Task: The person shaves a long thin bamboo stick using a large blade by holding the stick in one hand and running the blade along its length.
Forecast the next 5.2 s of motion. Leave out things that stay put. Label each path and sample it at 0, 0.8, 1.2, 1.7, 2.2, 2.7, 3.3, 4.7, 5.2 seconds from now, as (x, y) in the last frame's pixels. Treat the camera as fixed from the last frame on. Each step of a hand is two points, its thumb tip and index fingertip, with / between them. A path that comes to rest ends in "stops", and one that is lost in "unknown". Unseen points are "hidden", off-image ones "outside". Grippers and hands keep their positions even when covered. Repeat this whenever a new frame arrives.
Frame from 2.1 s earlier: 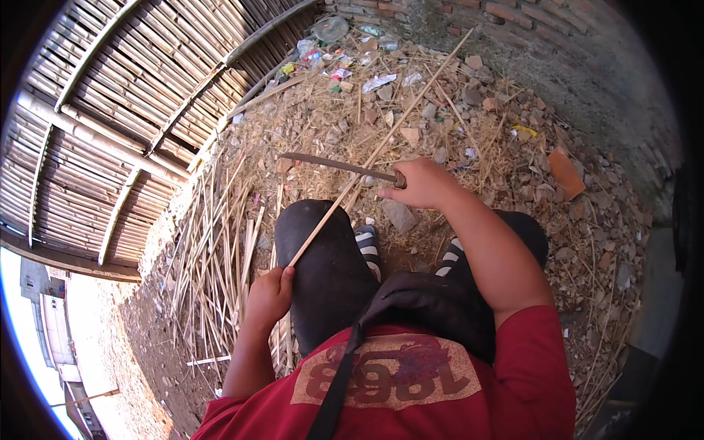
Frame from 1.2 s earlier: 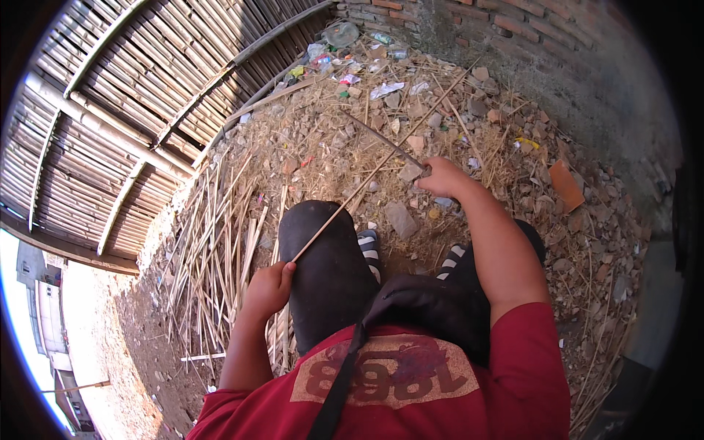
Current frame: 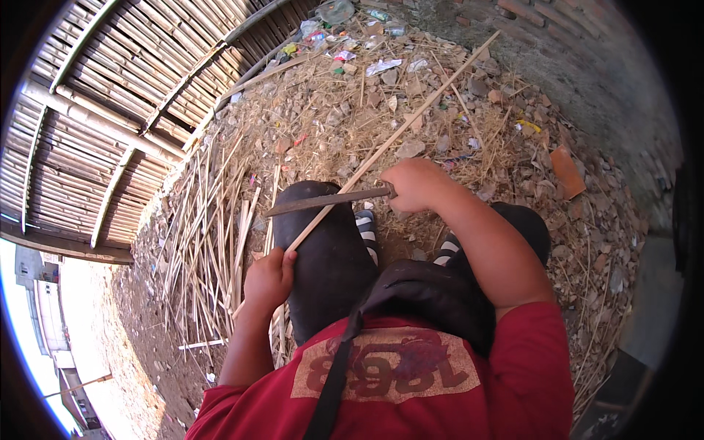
long thin bamboo stick: (361, 170) (357, 180) (354, 186) (357, 180) (363, 168) (362, 171) (360, 166) (356, 176) (363, 166)
large metal blade: (336, 199) (344, 184) (366, 158) (358, 160) (353, 161) (342, 180) (346, 175) stops
right hand: (399, 200)/(397, 188) (402, 199)/(402, 186) (413, 187)/(410, 174) (412, 190)/(409, 177) (406, 190)/(404, 174) (399, 201)/(398, 179) (402, 195)/(400, 184) (401, 195)/(400, 173) (405, 199)/(401, 181)

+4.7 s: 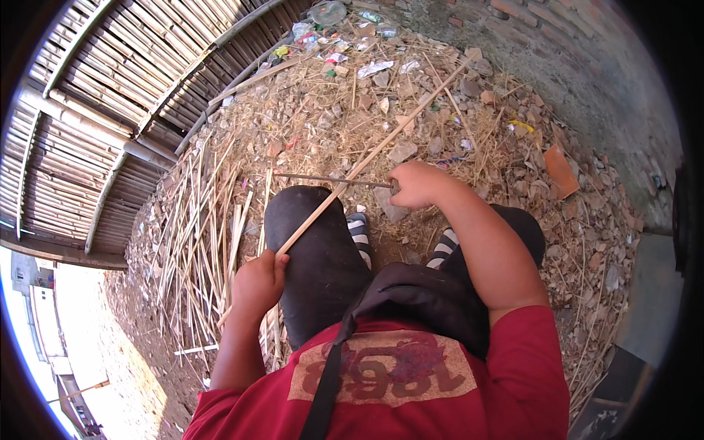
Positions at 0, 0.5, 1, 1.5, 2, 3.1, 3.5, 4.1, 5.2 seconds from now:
long thin bamboo stick: (348, 179) (355, 170) (356, 169) (354, 165) (351, 164) (353, 181) (357, 173) (354, 174) (348, 168)
large metal blade: (340, 180) (342, 177) (363, 163) (367, 146) (383, 129) (352, 167) (359, 152) (339, 185) (365, 153)
right hand: (393, 198)/(393, 176) (397, 202)/(393, 184) (406, 201)/(410, 194) (411, 187)/(411, 176) (416, 177)/(415, 167) (403, 195)/(403, 172) (403, 191)/(407, 170) (399, 202)/(399, 181) (405, 190)/(410, 176)

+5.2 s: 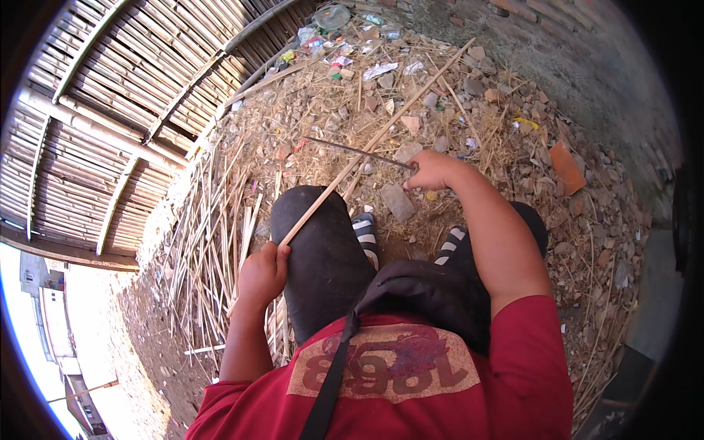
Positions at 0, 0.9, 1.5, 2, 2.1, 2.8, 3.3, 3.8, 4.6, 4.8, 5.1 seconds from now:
long thin bamboo stick: (349, 168) (354, 167) (355, 178) (355, 173) (355, 173) (358, 171) (362, 176) (364, 180) (358, 168) stops
large metal blade: (365, 154) (354, 143) (333, 177) (348, 161) (379, 135) (370, 149) (398, 126) (376, 136) (377, 129) (344, 169) (384, 126)
right hand: (405, 188)/(411, 175) (398, 180)/(398, 168) (391, 195)/(388, 179) (394, 193)/(396, 181) (405, 180)/(408, 171) (408, 186)/(410, 177) (418, 174)/(421, 165) (409, 176)/(412, 164) (413, 174)/(415, 165) (399, 189)/(399, 177) (414, 173)/(416, 166)

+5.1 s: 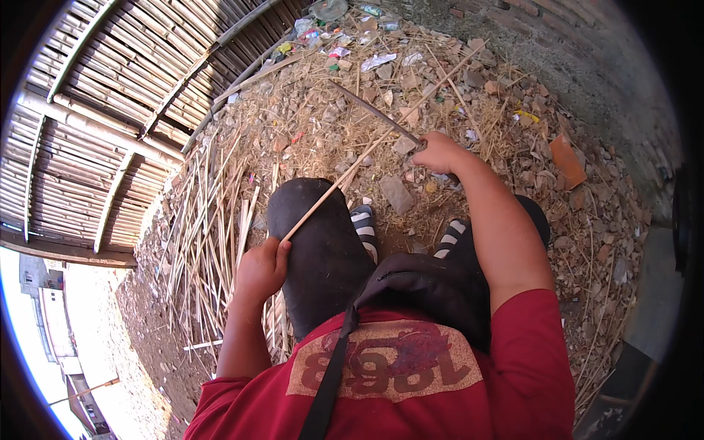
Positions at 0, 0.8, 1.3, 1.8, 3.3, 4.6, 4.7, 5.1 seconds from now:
long thin bamboo stick: (360, 159) (357, 169) (356, 172) (357, 175) (353, 174) (355, 163) stops
large metal blade: (383, 118) (387, 93) (346, 157) (333, 175) (338, 169) (364, 130) (344, 163) (351, 148)
left hand: (285, 243)/(275, 255) (279, 250)/(268, 261) (279, 257)/(271, 266) (279, 255)/(271, 266) (279, 250)/(270, 263) stops
right hand: (414, 165)/(415, 158) (425, 140)/(432, 128) (405, 177)/(402, 160) (393, 189)/(393, 173) (400, 185)/(398, 173) (410, 171)/(410, 159) (405, 181)/(402, 169) (404, 177)/(406, 162)

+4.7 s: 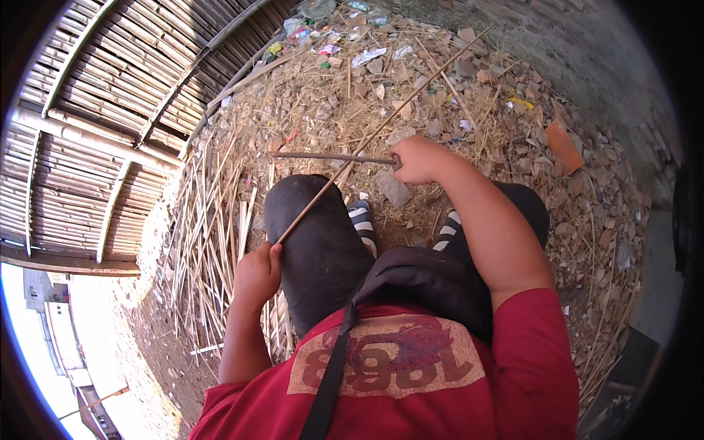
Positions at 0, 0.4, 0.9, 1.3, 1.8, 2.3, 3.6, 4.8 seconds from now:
long thin bamboo stick: (352, 157) (353, 156) (356, 152) (359, 154) (364, 159) (362, 154) (345, 176) (337, 175)
large metal blade: (341, 157) (347, 141) (361, 118) (416, 51) (433, 51) (392, 59) (363, 135) (358, 142)
left hand: (277, 245)/(271, 258) (278, 245)/(270, 257) (278, 245)/(272, 257) (267, 262)/(260, 273) (278, 265)/(261, 257) (276, 259)/(273, 264) (282, 259)/(273, 270) (284, 255)/(274, 267)
right hand: (402, 173)/(400, 161) (402, 169)/(403, 154) (407, 157)/(410, 141) (409, 107)/(418, 111) (415, 97)/(415, 103) (404, 117)/(415, 117) (408, 175)/(408, 161) (409, 176)/(407, 162)

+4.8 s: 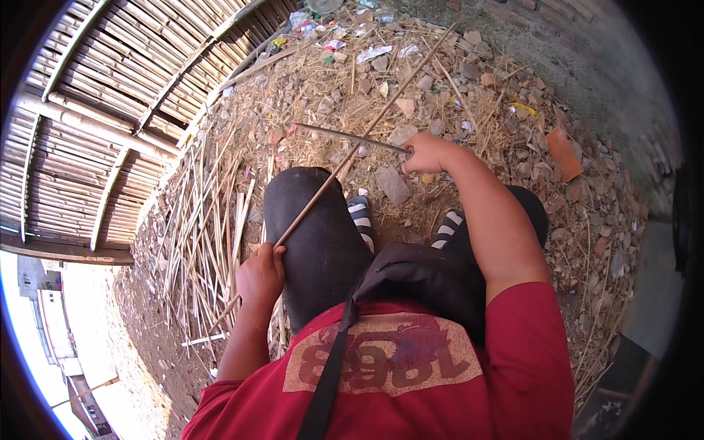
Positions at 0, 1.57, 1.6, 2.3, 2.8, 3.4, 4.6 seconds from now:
long thin bamboo stick: (336, 172) (346, 173) (342, 170) (341, 169) (346, 170) (344, 165) (352, 147)
large metal blade: (357, 139) (344, 151) (358, 133) (346, 146) (337, 166) (382, 103) (334, 167)
right hand: (408, 174)/(405, 161) (404, 173)/(402, 162) (409, 168)/(408, 157) (407, 164)/(403, 153) (400, 175)/(396, 155) (412, 153)/(419, 140) (389, 177)/(392, 157)

